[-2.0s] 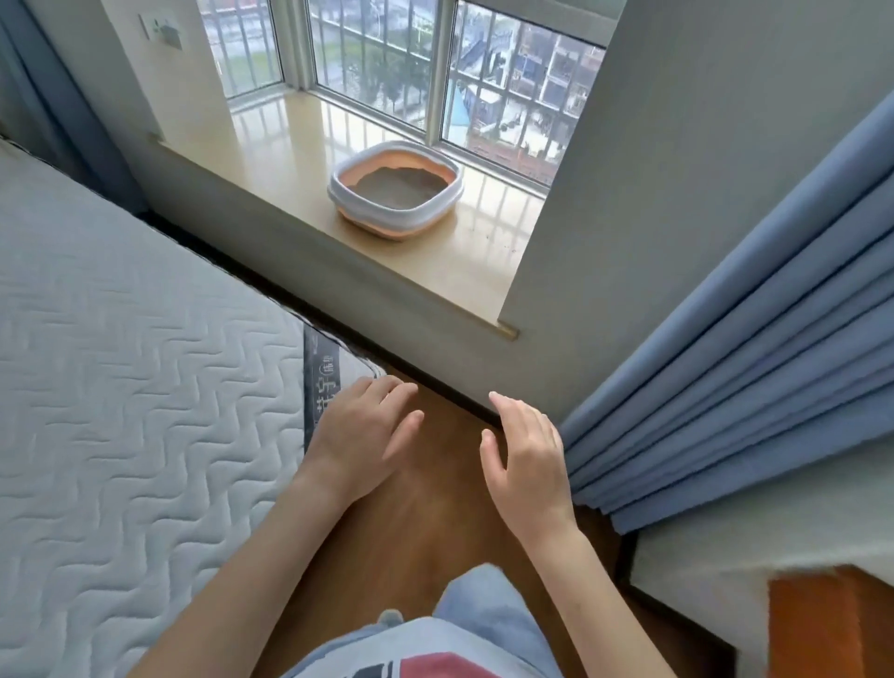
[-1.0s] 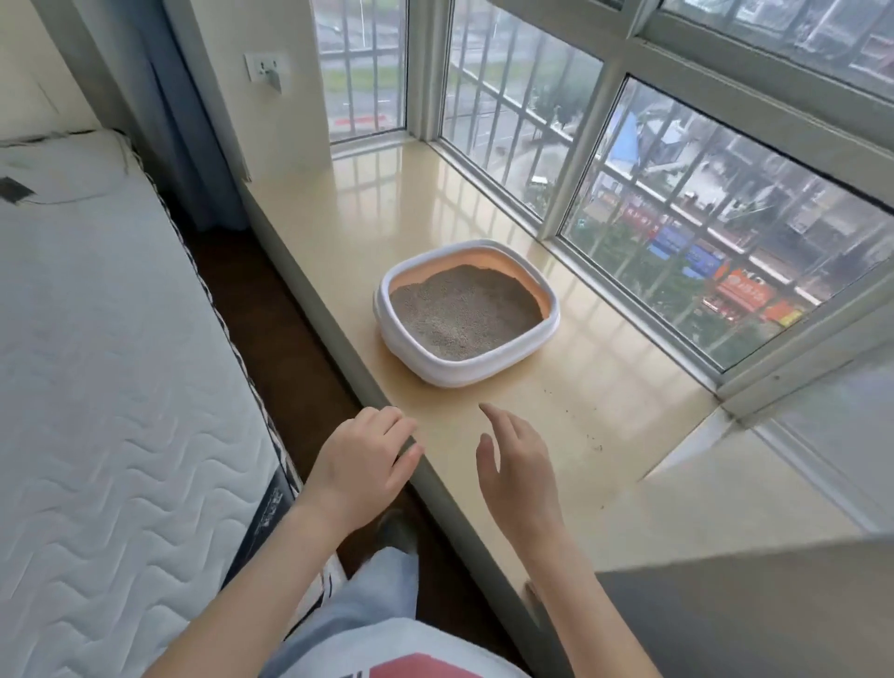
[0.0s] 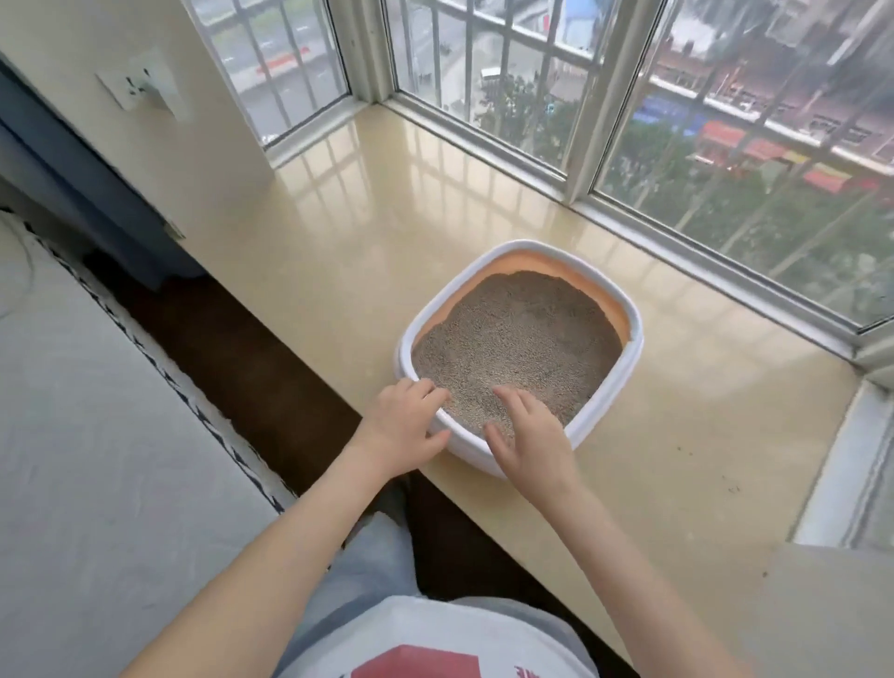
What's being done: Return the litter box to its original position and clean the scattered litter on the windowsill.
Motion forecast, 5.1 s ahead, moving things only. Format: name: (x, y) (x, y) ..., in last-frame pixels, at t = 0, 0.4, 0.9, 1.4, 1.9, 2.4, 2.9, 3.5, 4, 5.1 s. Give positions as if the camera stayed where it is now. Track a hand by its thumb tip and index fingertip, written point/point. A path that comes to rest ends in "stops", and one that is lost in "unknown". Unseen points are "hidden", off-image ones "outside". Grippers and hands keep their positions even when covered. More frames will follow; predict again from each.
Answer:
white and orange litter box: (520, 352) (514, 351) (517, 350) (537, 328) (585, 302) (633, 303) (658, 309) (733, 341) (756, 352) (757, 358)
left hand: (447, 434)/(441, 411) (418, 411)/(428, 393) (425, 413)/(418, 407) (444, 340)/(444, 338) (523, 289)/(508, 298) (578, 259)/(558, 266) (581, 271)/(583, 238) (649, 287)/(656, 256) (664, 295)/(680, 267) (661, 307)/(668, 305)
right hand: (488, 420)/(494, 390) (448, 431)/(463, 432) (451, 433)/(469, 430) (449, 362)/(469, 367) (497, 310)/(518, 310) (538, 307)/(561, 311) (553, 294)/(583, 295) (616, 308)/(660, 297) (636, 316)/(681, 309) (638, 334)/(657, 338)

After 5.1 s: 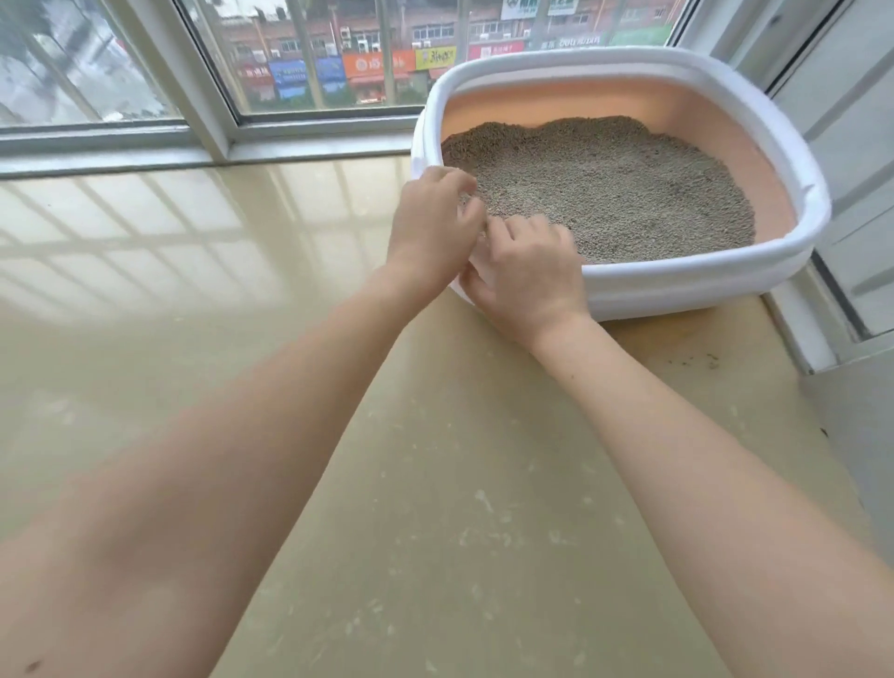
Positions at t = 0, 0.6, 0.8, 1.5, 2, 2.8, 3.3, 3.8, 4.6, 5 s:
white and orange litter box: (617, 182) (604, 206) stops
small bunch of grey litter granules: (703, 361) (703, 361) (703, 361) (703, 361) (703, 361) (703, 361) (703, 361) (730, 445) stops
left hand: (468, 196)/(472, 188) (578, 382)/(546, 350) (608, 368)/(587, 336) (605, 361)/(613, 338) (602, 357)/(598, 359) (627, 360)/(625, 360) unknown
right hand: (472, 262)/(497, 248) (754, 436)/(755, 395) (775, 425)/(773, 389) (758, 365)/(745, 334) (776, 399)/(704, 369) (746, 394)/(686, 373) (741, 401)/(690, 375) (729, 402)/(682, 381) (722, 398)/(677, 371) (722, 398)/(676, 372)

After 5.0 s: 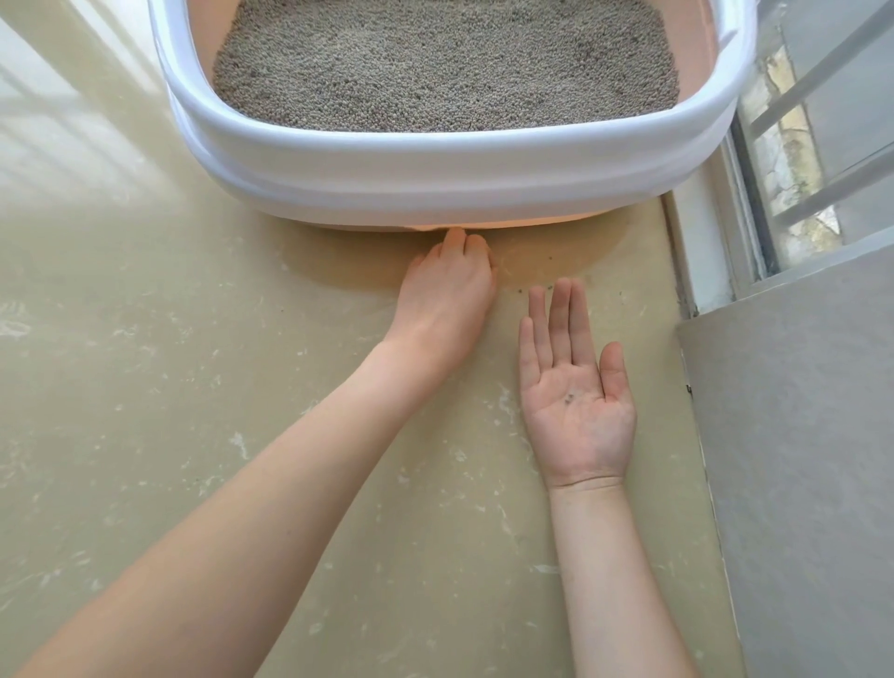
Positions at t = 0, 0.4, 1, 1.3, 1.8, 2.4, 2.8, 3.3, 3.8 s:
small bunch of grey litter granules: (568, 398) (571, 400) (568, 402) (569, 404) (570, 406) (581, 401) (588, 399) (626, 442) (634, 456)
left hand: (481, 256)/(472, 249) (480, 262)/(475, 260) (515, 295)/(504, 299) (566, 364)/(557, 366) (486, 304)/(482, 312) (521, 268)/(511, 269) (556, 319)/(561, 316) (538, 258)/(534, 257) (538, 270)/(530, 271)
right hand: (578, 342)/(531, 305) (580, 342)/(532, 305) (578, 337)/(528, 306) (568, 337)/(525, 308) (576, 341)/(533, 304) (588, 344)/(547, 303) (580, 342)/(541, 310) (603, 380)/(567, 330) (602, 383)/(563, 332)

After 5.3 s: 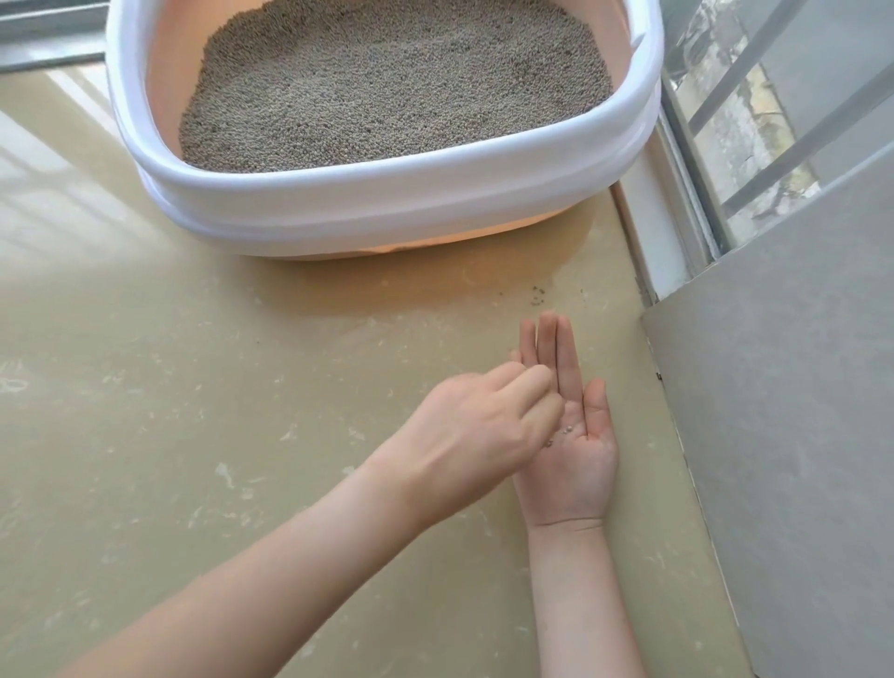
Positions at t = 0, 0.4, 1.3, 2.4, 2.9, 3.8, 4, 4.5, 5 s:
left hand: (535, 405)/(524, 418) (485, 285)/(485, 283) (534, 264)/(525, 266) (564, 371)/(547, 387) (458, 271)/(457, 276) (531, 281)/(524, 282) (534, 299)/(522, 303) (546, 275)/(534, 273) (538, 290)/(522, 293)

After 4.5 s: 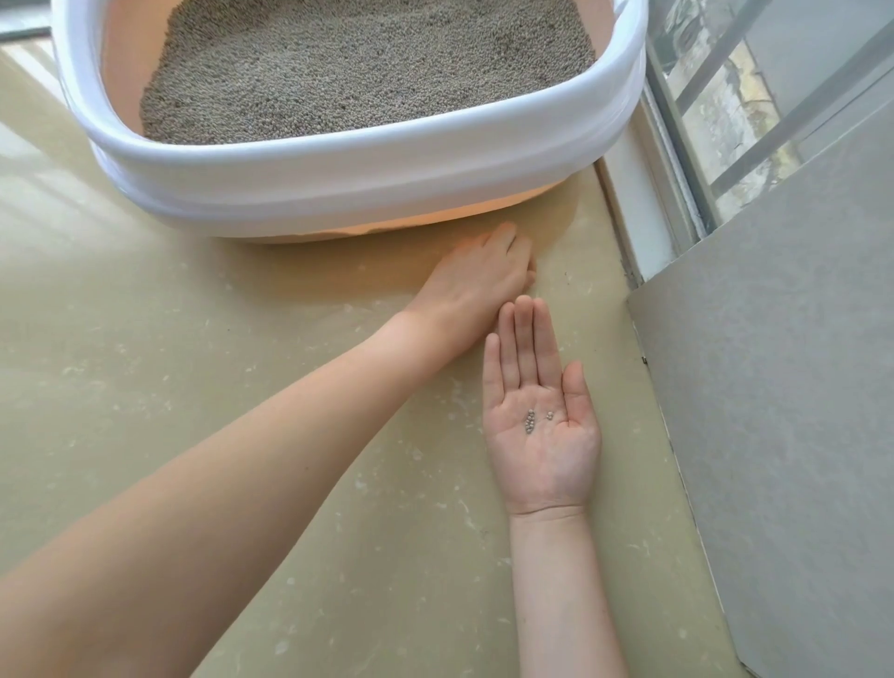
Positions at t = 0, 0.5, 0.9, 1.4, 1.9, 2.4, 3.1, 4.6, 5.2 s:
small bunch of grey litter granules: (535, 421) (536, 419) (494, 427) hidden hidden hidden hidden hidden hidden
left hand: (528, 257)/(517, 256) (519, 272)/(504, 277) (488, 374)/(464, 379) unknown
right hand: (545, 358)/(498, 314) (544, 357)/(495, 314) (511, 375)/(466, 327) unknown

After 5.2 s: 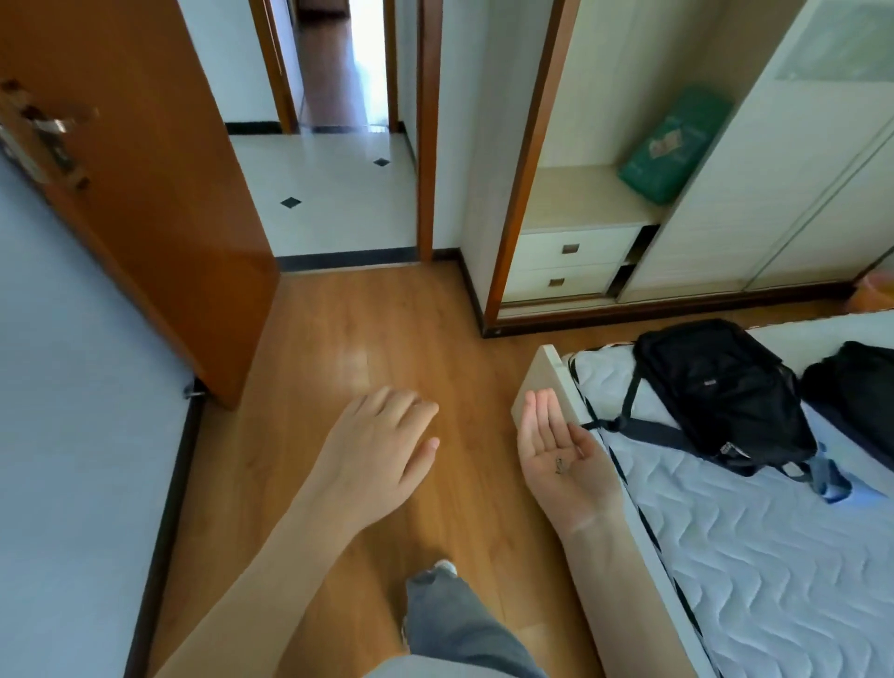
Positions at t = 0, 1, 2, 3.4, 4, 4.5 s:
small bunch of grey litter granules: (562, 466) (567, 187) (738, 171) outside outside outside
left hand: (435, 437)/(432, 414) (523, 146)/(528, 155) (718, 143)/(723, 150) outside outside outside
right hand: (561, 424)/(534, 393) (581, 175)/(576, 157) (755, 165)/(754, 153) outside outside outside

